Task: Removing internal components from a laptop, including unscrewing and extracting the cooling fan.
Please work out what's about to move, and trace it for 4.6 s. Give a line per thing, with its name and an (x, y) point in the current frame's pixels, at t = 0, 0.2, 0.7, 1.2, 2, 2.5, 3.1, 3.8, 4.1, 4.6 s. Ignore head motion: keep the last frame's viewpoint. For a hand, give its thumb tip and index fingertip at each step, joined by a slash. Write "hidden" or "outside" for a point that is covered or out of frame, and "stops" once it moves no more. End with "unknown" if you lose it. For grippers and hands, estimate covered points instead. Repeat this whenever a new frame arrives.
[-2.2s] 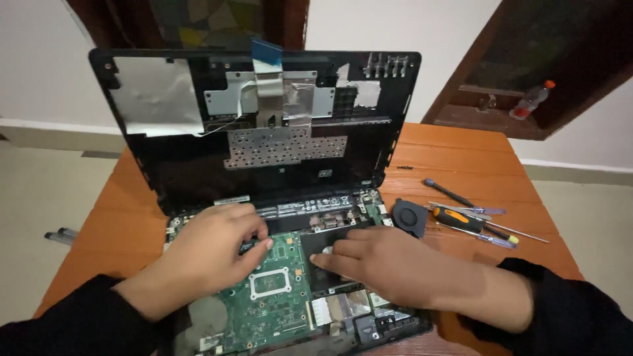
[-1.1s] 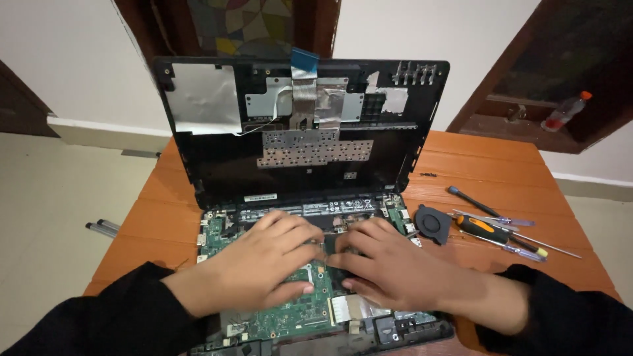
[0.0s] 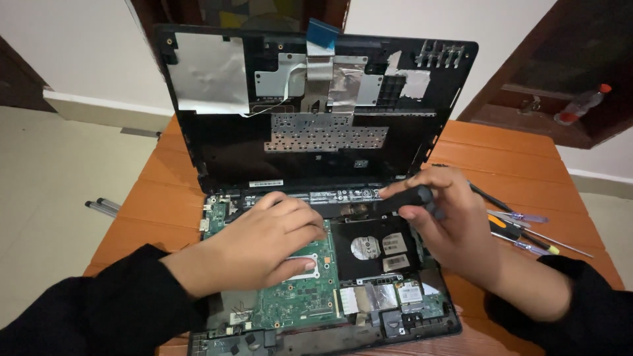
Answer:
black-handled screwdriver: (402, 201) (399, 203) (397, 198) (397, 197) (362, 193) (381, 177) hidden hidden (384, 187) (390, 183)
left hand: (315, 267)/(323, 240) (313, 265)/(316, 243) (313, 265)/(322, 240) (313, 266)/(320, 240) (341, 193)/(337, 194) (366, 177)/(396, 165) (396, 173)/(373, 162) (358, 202)/(377, 194) (359, 196)/(361, 189) (411, 215)/(364, 180)
right hand: (403, 212)/(414, 185) (401, 213)/(406, 188) (386, 210)/(399, 180) (387, 210)/(398, 175) (344, 218)/(354, 205) (349, 211)/(380, 202) (370, 196)/(359, 193) (352, 215)/(377, 196) (361, 212)/(357, 198) (362, 210)/(366, 200)

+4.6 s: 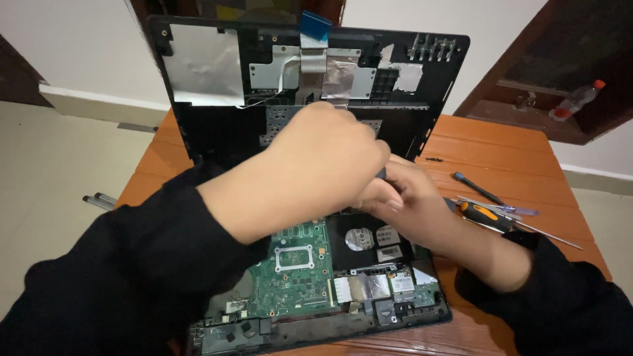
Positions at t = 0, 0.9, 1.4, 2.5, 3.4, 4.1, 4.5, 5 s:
black-handled screwdriver: (380, 175) (369, 186) (369, 184) (350, 165) (364, 184) (365, 234) (362, 233) (362, 247)
left hand: (400, 207)/(354, 173) (349, 183)/(364, 186) (330, 191)/(345, 196) (373, 174)/(334, 157) (302, 215)/(312, 206) (301, 248)/(299, 247) stops
right hand: (353, 202)/(357, 192) (343, 207)/(350, 200) (338, 205)/(349, 202) (329, 207)/(330, 198) (336, 208)/(337, 184) (348, 256)/(349, 211) (348, 251)/(369, 194) (366, 256)/(389, 238)

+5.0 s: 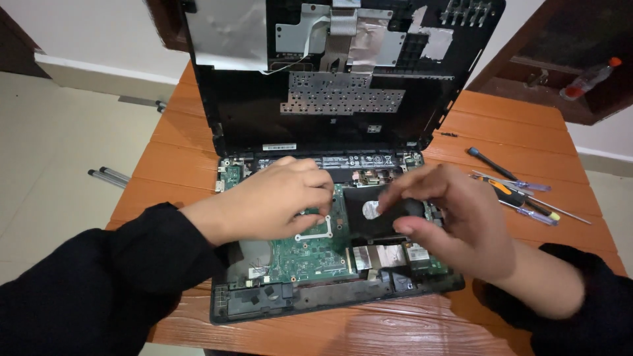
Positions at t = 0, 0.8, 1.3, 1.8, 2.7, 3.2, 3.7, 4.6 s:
black-handled screwdriver: (394, 215) (382, 209) (396, 210) (382, 224) (383, 205) (394, 221) (439, 173) (445, 173)
left hand: (320, 220)/(320, 217) (322, 224)/(322, 216) (313, 217)/(318, 215) (286, 207)/(294, 210) (270, 234)/(283, 210) (344, 238)/(353, 242) (354, 246)/(366, 220) (348, 231)/(367, 198)
right hand: (398, 223)/(420, 206) (403, 206)/(396, 188) (378, 227)/(398, 199) (376, 236)/(383, 197) (398, 223)/(389, 195) (403, 227)/(390, 201) (460, 184)/(452, 174) (463, 189)/(453, 170)

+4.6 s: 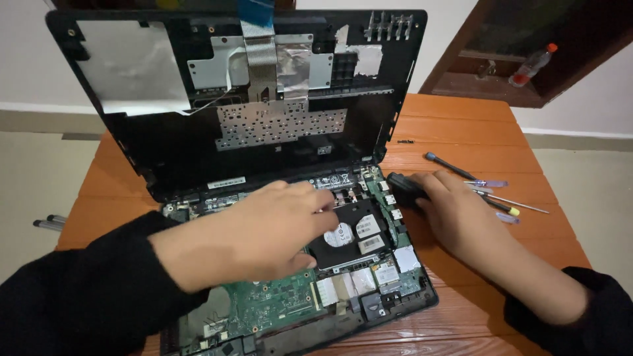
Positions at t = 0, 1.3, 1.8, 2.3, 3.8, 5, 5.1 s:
black-handled screwdriver: (405, 187) hidden (396, 140) (390, 139) (387, 144) (393, 148) (393, 147)
left hand: (311, 267)/(327, 228) (283, 250)/(295, 231) (282, 253)/(297, 242) stops
right hand: (424, 202)/(412, 183) (345, 238)/(343, 243) (389, 160)/(409, 115) (392, 154)/(396, 113) (398, 136)/(387, 113) (388, 151)/(391, 124) (388, 150)/(391, 123)

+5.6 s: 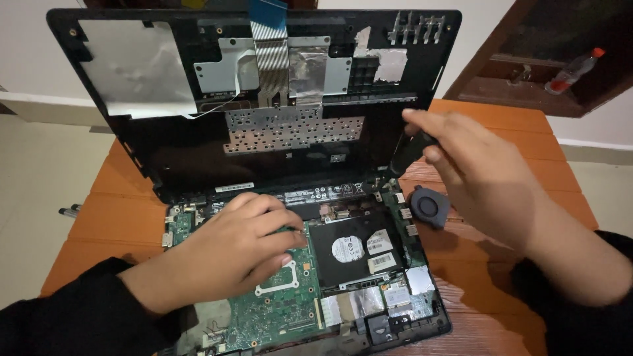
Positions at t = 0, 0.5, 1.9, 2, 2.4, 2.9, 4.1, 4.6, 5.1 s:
black-handled screwdriver: (408, 154) (426, 155) (413, 157) (413, 158) (412, 158) (413, 153) (414, 160) (411, 161) (418, 172)
right hand: (430, 150)/(410, 116) (414, 153)/(446, 145) (423, 158)/(410, 130) (428, 153)/(413, 132) (429, 150)/(412, 132) (429, 141)/(419, 130) (426, 152)/(414, 136) (427, 156)/(405, 129) (429, 176)/(417, 153)

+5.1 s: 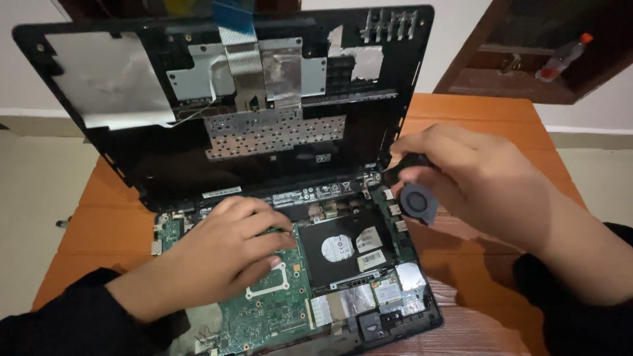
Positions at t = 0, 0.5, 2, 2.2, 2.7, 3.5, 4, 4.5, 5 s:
black-handled screwdriver: (402, 169) (405, 160) (353, 185) (355, 173) (340, 183) (340, 178) (334, 195) (329, 183) (341, 172)
left hand: (278, 259)/(293, 248) (277, 258)/(293, 248) (301, 196)/(317, 183) (356, 180)/(369, 148) (342, 193)/(357, 171) (341, 183)/(362, 159) (343, 170)/(340, 174) (319, 161)/(371, 158) (350, 187)/(348, 157)
right hand: (412, 172)/(400, 150) (412, 167)/(402, 148) (337, 197)/(340, 183) (328, 211)/(340, 204) (315, 220)/(318, 212) (315, 216)/(316, 207) (311, 220)/(318, 207) (319, 205)/(316, 186) (313, 215)/(308, 203)

